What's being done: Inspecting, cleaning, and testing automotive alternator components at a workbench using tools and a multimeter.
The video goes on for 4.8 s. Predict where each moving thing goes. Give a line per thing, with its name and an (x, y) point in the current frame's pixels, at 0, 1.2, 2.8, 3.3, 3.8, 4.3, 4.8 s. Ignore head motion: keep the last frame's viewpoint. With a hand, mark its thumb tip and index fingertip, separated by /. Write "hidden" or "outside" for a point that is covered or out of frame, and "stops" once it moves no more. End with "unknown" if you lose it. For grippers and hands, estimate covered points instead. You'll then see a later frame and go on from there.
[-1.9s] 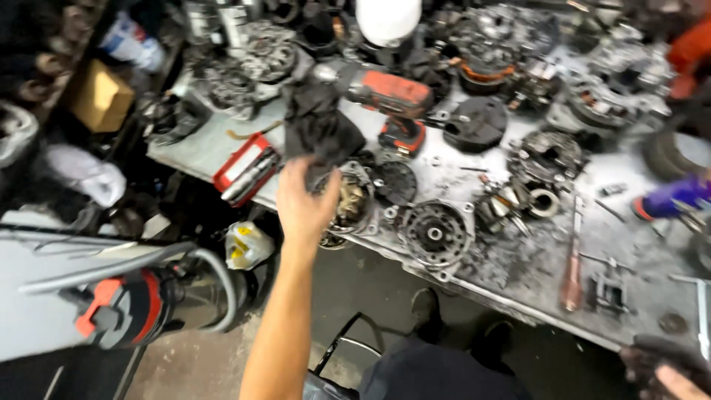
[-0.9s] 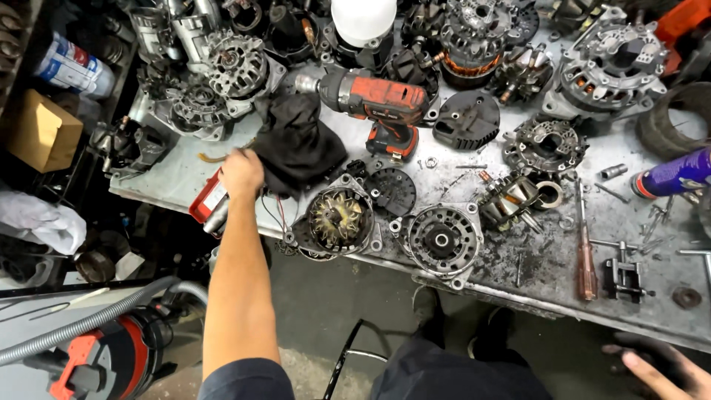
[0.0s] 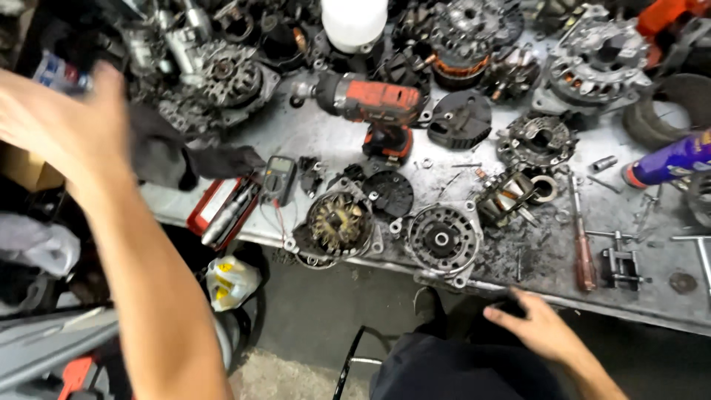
large black cloth: (178, 153) (207, 169) stops
silver alternator end housing with bearing: (441, 239) (440, 233) (429, 277) (435, 325) (517, 272) (523, 255) (461, 285)
alternator rotor with shaft: (505, 197) (487, 178) (479, 168) stops
small dark greasy rag: (505, 309) (514, 210) (471, 325) (502, 386) (569, 343) (572, 347) (519, 359)
left hand: (128, 86)/(7, 81) (421, 251)/(424, 242) (369, 272)/(380, 281) (409, 269)/(415, 251) (322, 309)/(339, 341) (375, 301)/(387, 285) (417, 294)/(430, 262)
right hand: (491, 313)/(491, 310) (516, 185)/(509, 191) (458, 339)/(458, 284) outside/(494, 376) (568, 336)/(545, 320) (565, 342)/(549, 308) (517, 358)/(490, 307)

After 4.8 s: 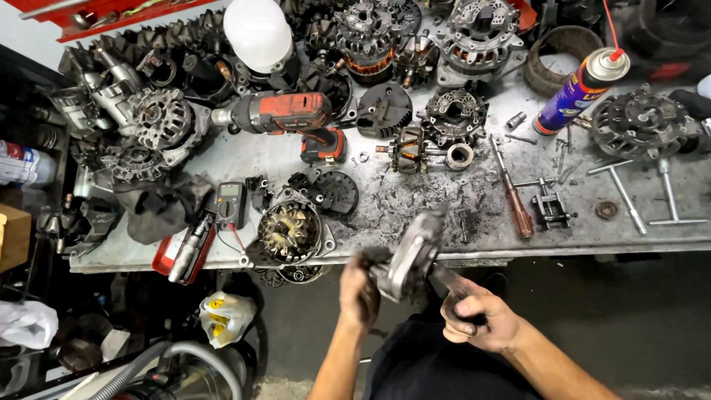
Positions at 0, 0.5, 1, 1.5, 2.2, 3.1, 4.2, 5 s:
silver alternator end housing with bearing: (411, 259) (388, 266) (384, 280) (392, 279) (421, 269) (531, 231) (563, 244) (566, 236)
screwdriver with red-brown handle: (512, 191) (512, 191) (512, 191) (504, 182) (562, 173) (683, 213) outside (700, 165)
small dark greasy rag: (463, 311) (430, 289) (482, 211) hidden hidden outside outside (680, 196)
left hand: (361, 274)/(376, 244) (402, 312)/(391, 295) (379, 317)/(370, 302) (384, 314)/(380, 303) (408, 308)/(405, 294) (509, 263)/(501, 253) (564, 282)/(529, 268) (564, 295)/(548, 204)
right hand: (461, 311)/(431, 271) (417, 269)/(410, 278) (476, 216)/(492, 217) (497, 206)/(521, 203) (558, 212)/(576, 217) (684, 250)/outside outside (679, 191)/(652, 189)

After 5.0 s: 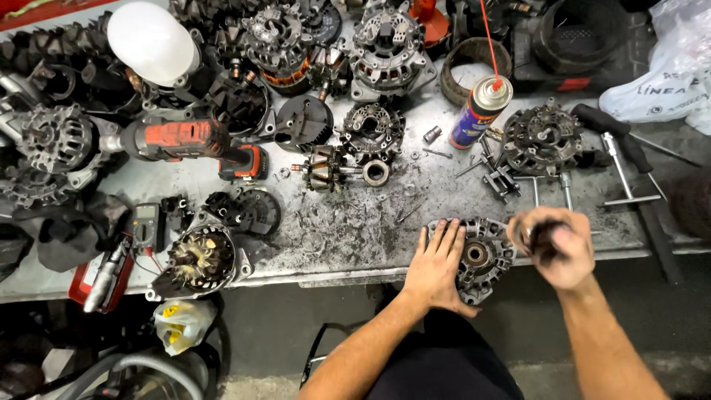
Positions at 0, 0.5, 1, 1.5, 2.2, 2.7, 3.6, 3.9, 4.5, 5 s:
screwdriver with red-brown handle: (535, 233) (529, 230) (513, 233) (514, 239) (519, 225) (512, 238) (581, 252) (596, 260) (550, 284) (495, 299)
small dark greasy rag: (547, 241) (542, 232) (538, 227) (530, 233) (537, 207) (536, 223) (633, 253) (656, 261) (545, 279) (492, 297)
left hand: (474, 315)/(460, 227) (475, 313)/(463, 226) (482, 304)/(464, 229) (489, 245)/(489, 233) (497, 239)/(494, 219) (492, 245)/(494, 230) (471, 243)/(475, 222) (473, 245)/(468, 242) (483, 237)/(473, 240) (479, 228)/(468, 240)
right hand: (547, 235)/(523, 233) (540, 221)/(555, 229) (536, 220)/(551, 220) (520, 255)/(543, 219) (532, 240)/(541, 226) (525, 240)/(518, 213) (609, 243)/(643, 237) (634, 256)/(662, 252) (534, 289)/(541, 275) (467, 309)/(474, 292)

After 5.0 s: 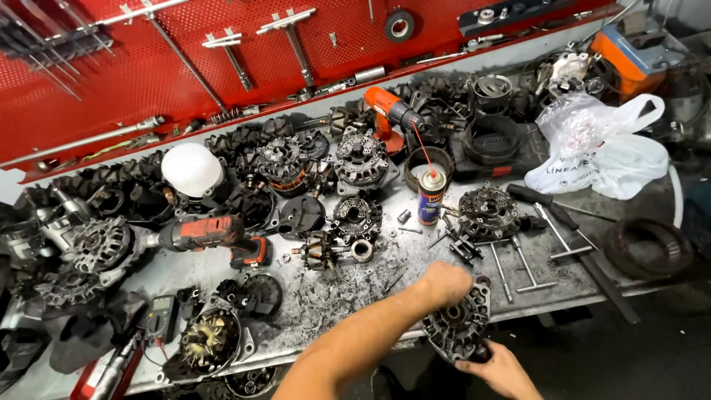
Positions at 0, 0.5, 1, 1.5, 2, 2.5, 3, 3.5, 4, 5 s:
silver alternator end housing with bearing: (457, 319) (450, 303) (436, 282) (431, 275) (430, 275) (426, 280) stops
screwdriver with red-brown handle: (482, 353) (490, 337) (475, 307) (481, 311) (508, 261) (417, 241) (406, 239) (387, 238) (393, 237) (388, 240)
small dark greasy rag: (480, 353) (485, 330) (469, 298) (471, 288) (511, 254) (424, 221) (411, 226) (390, 219) (398, 228) (388, 219)
left hand: (453, 285)/(445, 296) (440, 280)/(435, 279) (427, 262)/(427, 258) (417, 253)/(418, 251) (433, 264)/(409, 245) (446, 311)/(392, 271) stops
right hand: (459, 367)/(464, 352) (459, 336)/(472, 328) (439, 307)/(455, 306) (442, 301)/(459, 300) (520, 237)/(506, 252) (432, 202)/(423, 219) (414, 213)/(414, 231) (384, 215)/(382, 218) (397, 220)/(406, 234) (379, 219)/(389, 210)

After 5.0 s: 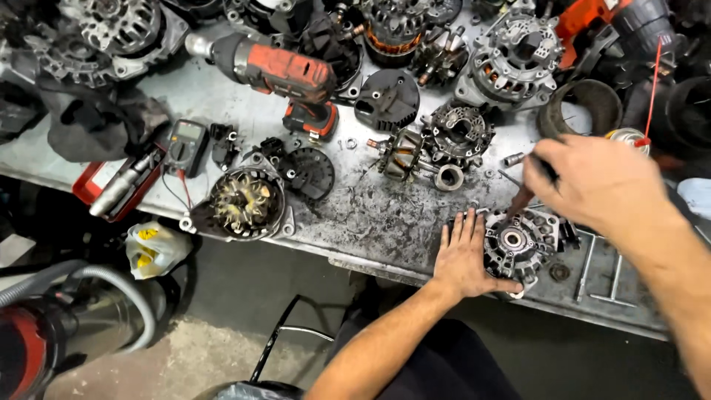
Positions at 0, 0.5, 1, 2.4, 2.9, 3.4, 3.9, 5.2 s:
silver alternator end housing with bearing: (514, 244) (513, 249) (517, 253) stops
screwdriver with red-brown handle: (522, 198) (524, 218) (532, 208) (539, 214) (529, 213) (537, 219) (559, 217) (567, 237)
small dark greasy rag: (541, 173) (535, 195) hidden hidden (539, 190) (566, 179) (602, 192) (581, 222)
left hand: (518, 292)/(476, 214) (514, 280)/(482, 212) (512, 229)/(514, 215) (520, 236)/(512, 210) (518, 232)/(516, 213) (522, 235)/(519, 222) (507, 240)/(503, 216) (515, 304)/(520, 219)
right hand: (531, 168)/(546, 160) (563, 223)/(539, 215) (552, 201)/(547, 183) (537, 200)/(566, 170) (547, 205)/(544, 184) (524, 186)/(568, 161) (564, 179)/(581, 181) (589, 200)/(564, 215)

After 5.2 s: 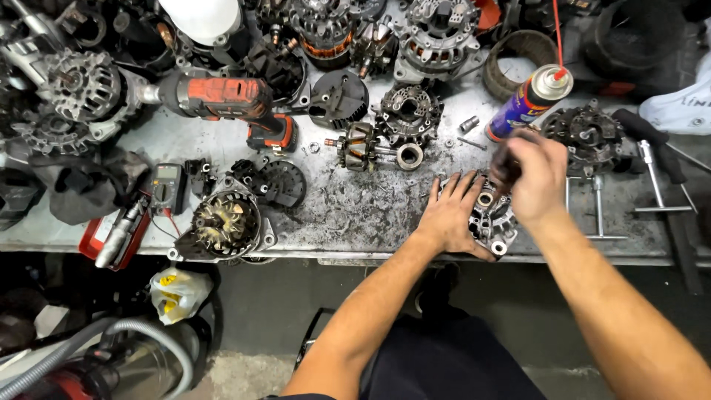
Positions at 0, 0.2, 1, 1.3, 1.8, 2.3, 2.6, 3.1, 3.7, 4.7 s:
screwdriver with red-brown handle: (502, 180) (491, 181) (483, 175) (475, 192) (481, 187) (480, 179) (483, 186) (484, 189) (488, 185) (518, 182)
small dark greasy rag: (511, 162) (493, 172) (495, 142) (476, 178) (474, 162) (489, 143) (488, 176) hidden hidden (539, 131)
left hand: (492, 259)/(481, 178) (491, 259)/(479, 181) (489, 261)/(477, 184) (488, 259)/(475, 184) (489, 261)/(476, 187) (487, 262)/(475, 184) (482, 260)/(473, 178) (483, 261)/(472, 176) (490, 209)/(489, 196) (514, 205)/(513, 181)
right hand: (510, 139)/(496, 160) (499, 150)/(494, 186) (468, 140)/(466, 157) (463, 177)/(458, 172) (484, 159)/(474, 168) (472, 149)/(472, 150) (483, 163)/(477, 158) (505, 187)/(488, 175) (487, 168)/(526, 153) (527, 163)/(517, 124)

